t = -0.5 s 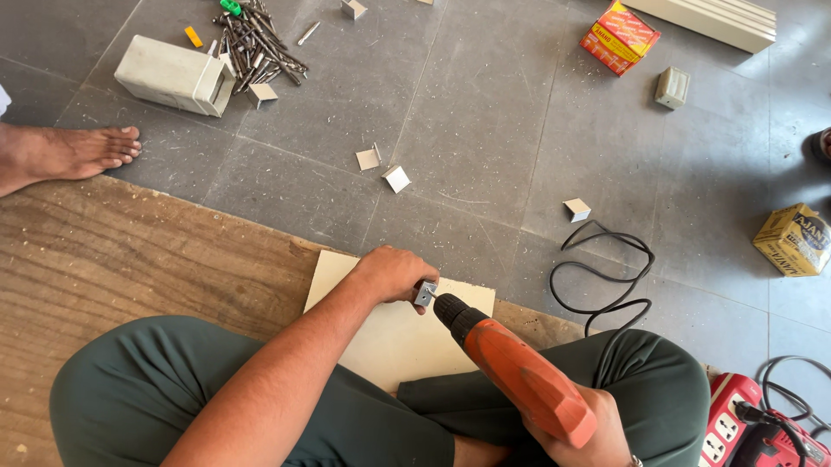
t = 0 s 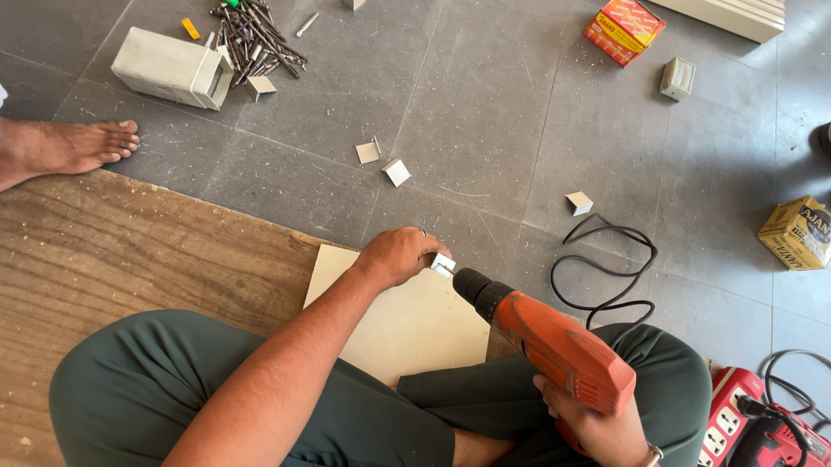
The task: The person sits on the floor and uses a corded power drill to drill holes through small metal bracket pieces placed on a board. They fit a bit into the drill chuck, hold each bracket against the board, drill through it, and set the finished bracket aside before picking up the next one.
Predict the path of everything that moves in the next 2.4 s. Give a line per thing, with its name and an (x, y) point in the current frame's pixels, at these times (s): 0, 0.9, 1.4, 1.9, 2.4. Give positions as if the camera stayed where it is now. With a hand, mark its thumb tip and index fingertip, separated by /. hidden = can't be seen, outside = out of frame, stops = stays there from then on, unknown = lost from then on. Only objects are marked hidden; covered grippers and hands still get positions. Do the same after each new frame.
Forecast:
orange power drill: (552, 344) (563, 341) (578, 332) (546, 325) (549, 326)
left hand: (436, 261)/(447, 258) (434, 250)/(444, 248) (430, 262)/(447, 255) (435, 275)/(439, 267) (428, 293)/(448, 267)
right hand: (541, 386)/(549, 361) (546, 382)/(550, 368) (554, 372)/(556, 355) (534, 367)/(538, 362) (533, 364)/(533, 355)

